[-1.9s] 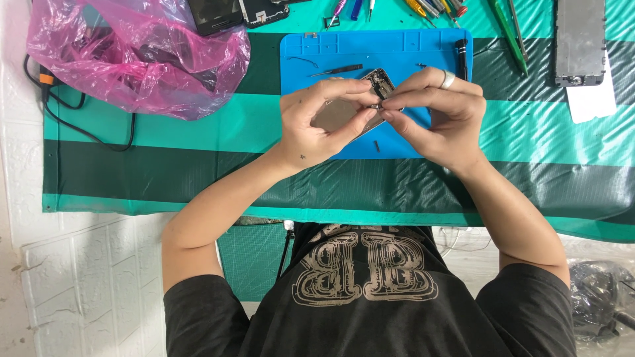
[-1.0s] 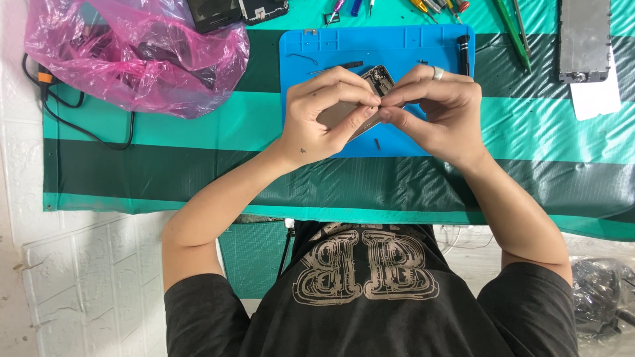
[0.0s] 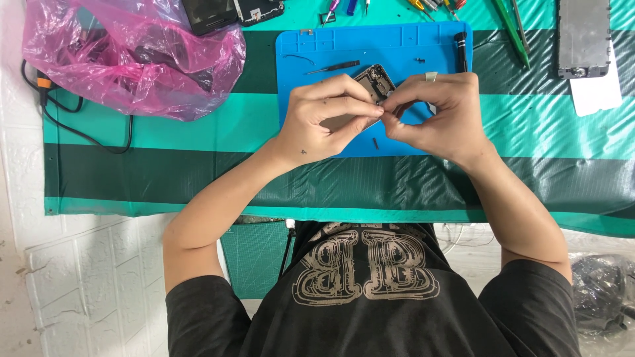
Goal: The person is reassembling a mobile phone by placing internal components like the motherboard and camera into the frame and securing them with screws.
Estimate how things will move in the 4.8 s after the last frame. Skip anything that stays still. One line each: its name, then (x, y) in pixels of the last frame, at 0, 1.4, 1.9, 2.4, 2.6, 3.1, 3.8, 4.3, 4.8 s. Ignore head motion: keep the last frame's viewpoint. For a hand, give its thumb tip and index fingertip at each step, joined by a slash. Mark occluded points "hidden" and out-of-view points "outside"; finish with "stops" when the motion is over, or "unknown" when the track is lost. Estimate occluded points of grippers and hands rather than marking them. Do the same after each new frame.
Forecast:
small metal bracket with flex cable: (383, 112) (378, 109) (377, 104) (376, 106) (377, 108) (384, 114) (368, 101) (372, 113) (374, 116)
metal tweezers: hidden hidden hidden hidden hidden hidden (450, 127) (409, 116) (403, 118)
left hand: (375, 108)/(383, 118) (375, 102)/(383, 105) (371, 103)/(378, 89) (372, 104)/(380, 96) (374, 105)/(380, 102) (378, 110)/(386, 116) (362, 104)/(362, 101) (354, 120)/(365, 114) (362, 123)/(368, 120)
right hand: (380, 110)/(384, 113) (377, 113)/(384, 109) (379, 113)/(384, 103) (378, 110)/(382, 109) (379, 110)/(383, 110) (381, 113)/(382, 112) (430, 121)/(444, 115) (387, 122)/(393, 107) (380, 119)/(386, 109)

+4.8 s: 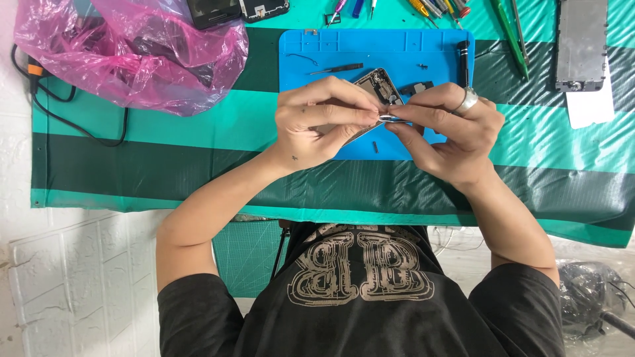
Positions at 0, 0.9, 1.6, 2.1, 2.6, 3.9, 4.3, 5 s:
metal tweezers: (409, 120) (408, 123) (406, 124) (405, 122) (422, 121) (423, 118) (412, 115) (410, 115)
left hand: (370, 123)/(376, 120) (370, 126)/(376, 123) (375, 117)/(381, 119) (375, 115)/(380, 117) (372, 107)/(378, 100) (377, 116)/(377, 109) (378, 113)/(384, 105) (378, 112)/(382, 107)
right hand: (385, 120)/(392, 111) (386, 120)/(392, 113) (386, 116)/(387, 116) (385, 115)/(386, 114) (385, 123)/(396, 101) (402, 115)/(397, 88) (395, 110)/(391, 96) (393, 111)/(387, 104)

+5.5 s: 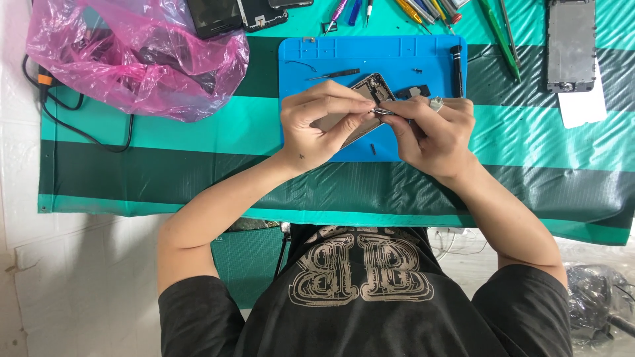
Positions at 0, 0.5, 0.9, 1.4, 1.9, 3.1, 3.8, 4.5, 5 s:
gold phone back housing: (351, 117) (351, 117) (351, 117) (351, 117) (351, 117) (353, 115) (339, 64) (318, 24) (304, 13)
small metal bracket with flex cable: (377, 110) (377, 108) (359, 75) (364, 77) (376, 97) (394, 89) (409, 79) (376, 109) (376, 109)
metal tweezers: (405, 116) (405, 119) (447, 97) (441, 119) hidden hidden (452, 129) stops
left hand: (371, 112)/(374, 107) (371, 110)/(375, 102) (356, 85)/(352, 62) (361, 82)/(354, 53) (373, 100)/(368, 69) (331, 103)/(335, 90) (307, 58)/(314, 52) (303, 41)/(301, 21) (321, 55)/(294, 14)
right hand: (391, 112)/(382, 107) (386, 108)/(378, 104) (418, 81)/(427, 66) (426, 104)/(440, 88) (378, 102)/(377, 92) (392, 92)/(399, 89) (404, 85)/(409, 72) (418, 77)/(428, 63) (452, 76)/(473, 74)

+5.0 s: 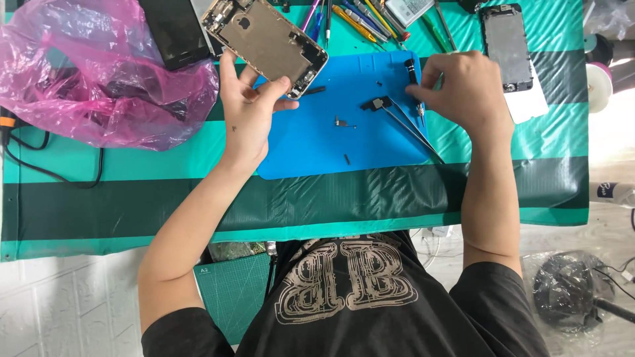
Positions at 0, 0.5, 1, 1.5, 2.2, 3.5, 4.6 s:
gold phone back housing: (265, 43) (288, 56) (309, 102) (316, 141) (311, 150) (314, 159) (308, 148)
black precision screwdriver: (415, 89) (447, 49) (451, 54) (408, 115) (393, 123) (390, 147) (384, 127)
left hand: (285, 79)/(256, 44) (312, 100)/(284, 59) (349, 146)/(351, 126) (363, 175)/(347, 111) (370, 177)/(344, 124) (371, 179)/(343, 126) (365, 157)/(344, 111)
right hand: (408, 89)/(425, 86) (448, 54)/(466, 1) (455, 55)/(507, 12) (403, 125)/(443, 100) (400, 134)/(439, 108) (383, 155)/(427, 141) (370, 141)/(383, 135)

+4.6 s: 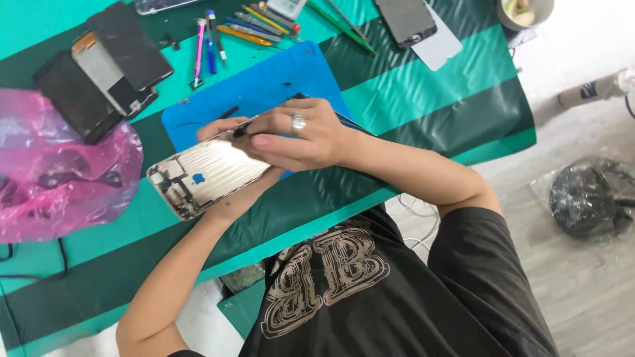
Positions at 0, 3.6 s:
gold phone back housing: (213, 171) (159, 112)
left hand: (279, 159)/(240, 121) (210, 101)/(167, 71)

